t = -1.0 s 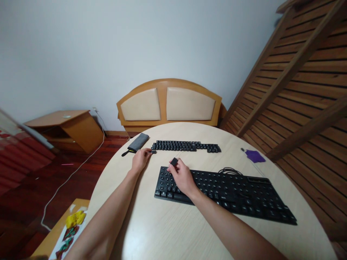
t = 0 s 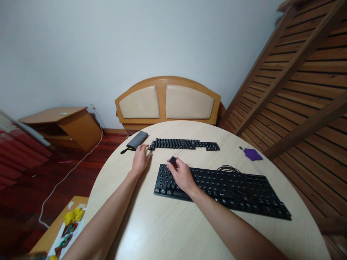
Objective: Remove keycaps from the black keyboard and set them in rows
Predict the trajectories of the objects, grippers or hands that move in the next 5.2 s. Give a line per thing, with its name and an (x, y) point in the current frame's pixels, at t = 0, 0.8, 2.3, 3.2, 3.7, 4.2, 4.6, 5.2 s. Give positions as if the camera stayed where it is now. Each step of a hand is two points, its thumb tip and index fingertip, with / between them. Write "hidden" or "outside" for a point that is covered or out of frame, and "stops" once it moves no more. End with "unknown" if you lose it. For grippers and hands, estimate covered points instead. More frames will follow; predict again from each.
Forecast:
black wire keycap puller: (173, 160) (175, 172) (171, 175) (176, 168) (176, 168) stops
small black keycap: (164, 186) (164, 186) hidden (169, 179) (169, 179) (170, 180) (170, 179) (160, 150)
left hand: (151, 153)/(150, 146) (163, 181)/(166, 178) (165, 190)/(165, 185) (169, 182)/(170, 178) (168, 181)/(168, 175) (169, 183)/(172, 180) (168, 182)/(172, 180) (159, 152)/(160, 149)
right hand: (168, 163)/(167, 162) (170, 173)/(167, 174) (169, 178)/(168, 184) (171, 170)/(170, 177) (172, 169)/(170, 176) (173, 170)/(172, 169) stops

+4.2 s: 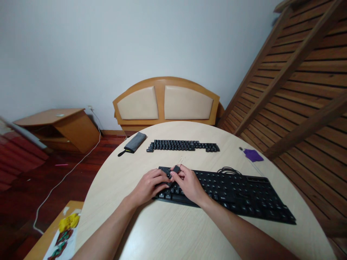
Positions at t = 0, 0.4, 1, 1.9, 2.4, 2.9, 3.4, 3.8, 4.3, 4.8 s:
black wire keycap puller: (176, 170) (177, 169) (177, 169) (177, 170) (177, 171) (177, 170) (177, 173) (176, 176) (176, 178) (178, 179)
small black keycap: (169, 183) (169, 183) (158, 152) (155, 150) stops
left hand: (168, 187)/(171, 183) (167, 185)/(171, 184) (158, 154)/(159, 150) (155, 152)/(156, 149) (154, 152)/(156, 150) (154, 154)/(157, 149) (166, 178)/(173, 173) (167, 179)/(174, 176) stops
right hand: (171, 172)/(171, 172) (172, 171)/(172, 170) (171, 171)/(172, 171) (171, 173)/(171, 173) (171, 173)/(171, 173) (173, 170)/(171, 174) (172, 173)/(171, 178) (171, 177)/(172, 182) (171, 179)/(171, 183) (172, 182)/(172, 186)

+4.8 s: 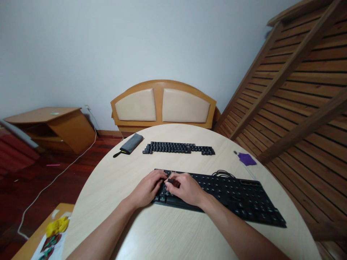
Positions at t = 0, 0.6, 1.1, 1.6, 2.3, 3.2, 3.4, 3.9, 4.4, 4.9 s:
black wire keycap puller: (172, 181) (172, 185) (172, 187) (173, 177) (175, 171) stops
small black keycap: hidden hidden hidden hidden (168, 183) (171, 184) (171, 184) (159, 154) (154, 152) (154, 153)
left hand: (162, 181)/(169, 180) (162, 181)/(169, 181) (162, 182)/(168, 182) (163, 181)/(168, 182) (166, 185)/(166, 180) (168, 188)/(172, 185) (168, 188)/(172, 186) (159, 157)/(160, 154) (154, 154)/(156, 152) (154, 155)/(156, 153)
right hand: (167, 184)/(166, 188) (167, 187)/(167, 191) (166, 187)/(168, 193) (168, 179)/(167, 186) (171, 173)/(169, 178) (170, 172)/(170, 178) (171, 171)/(170, 177) (170, 171)/(170, 179) stops

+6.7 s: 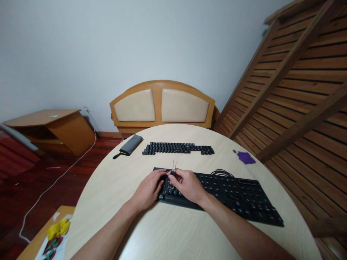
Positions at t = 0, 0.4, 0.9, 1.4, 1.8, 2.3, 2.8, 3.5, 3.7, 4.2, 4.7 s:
black wire keycap puller: (173, 173) (173, 176) (173, 178) (172, 183) (174, 179) (175, 174) (176, 171) stops
left hand: (163, 182)/(168, 175) (162, 181)/(168, 176) (162, 182)/(168, 177) (162, 181)/(168, 177) (162, 182)/(167, 177) (163, 181)/(168, 178) (167, 186)/(166, 184) (166, 186)/(168, 181) (165, 185)/(167, 180) (166, 186)/(171, 183) (167, 187)/(171, 185)
right hand: (169, 176)/(169, 180) (169, 179)/(167, 179) (169, 182)/(166, 182) (168, 186)/(166, 188) (169, 181)/(171, 188) (171, 176)/(170, 182) (171, 172)/(169, 175) (170, 173)/(167, 175) (170, 172)/(168, 176) (170, 173)/(167, 173) (171, 172)/(169, 176)

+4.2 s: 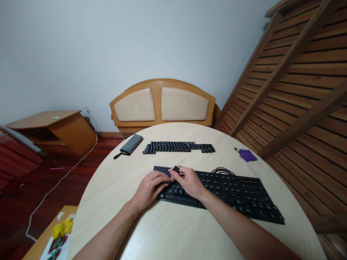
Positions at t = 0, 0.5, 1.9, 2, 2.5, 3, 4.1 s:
black wire keycap puller: (176, 170) (177, 169) (177, 170) (177, 170) (177, 170) (177, 170) (182, 177)
small black keycap: (169, 182) (171, 182) (156, 153) stops
left hand: (167, 185)/(172, 181) (168, 185)/(172, 183) (157, 154)/(159, 152) (157, 154)/(158, 152) (157, 154)/(158, 152) (156, 154)/(158, 151) (169, 182)/(174, 178)
right hand: (171, 172)/(168, 172) (171, 171)/(170, 175) (171, 172)/(170, 176) (171, 171)/(170, 176) (171, 172)/(170, 176) (171, 172)/(170, 177) (176, 179)/(176, 184)

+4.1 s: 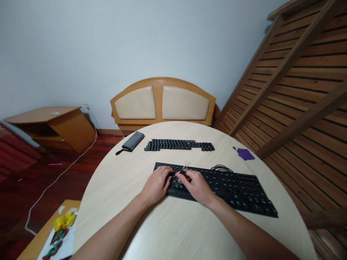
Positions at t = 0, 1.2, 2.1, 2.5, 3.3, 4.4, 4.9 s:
small black keycap: (177, 186) (177, 186) (178, 180) (179, 181) (179, 181) (164, 149) (161, 149)
left hand: (170, 178)/(175, 174) (171, 177)/(174, 179) (177, 184)/(177, 180) (177, 184)/(178, 179) (177, 184)/(180, 180) (163, 150)/(164, 148) (161, 151)/(162, 149)

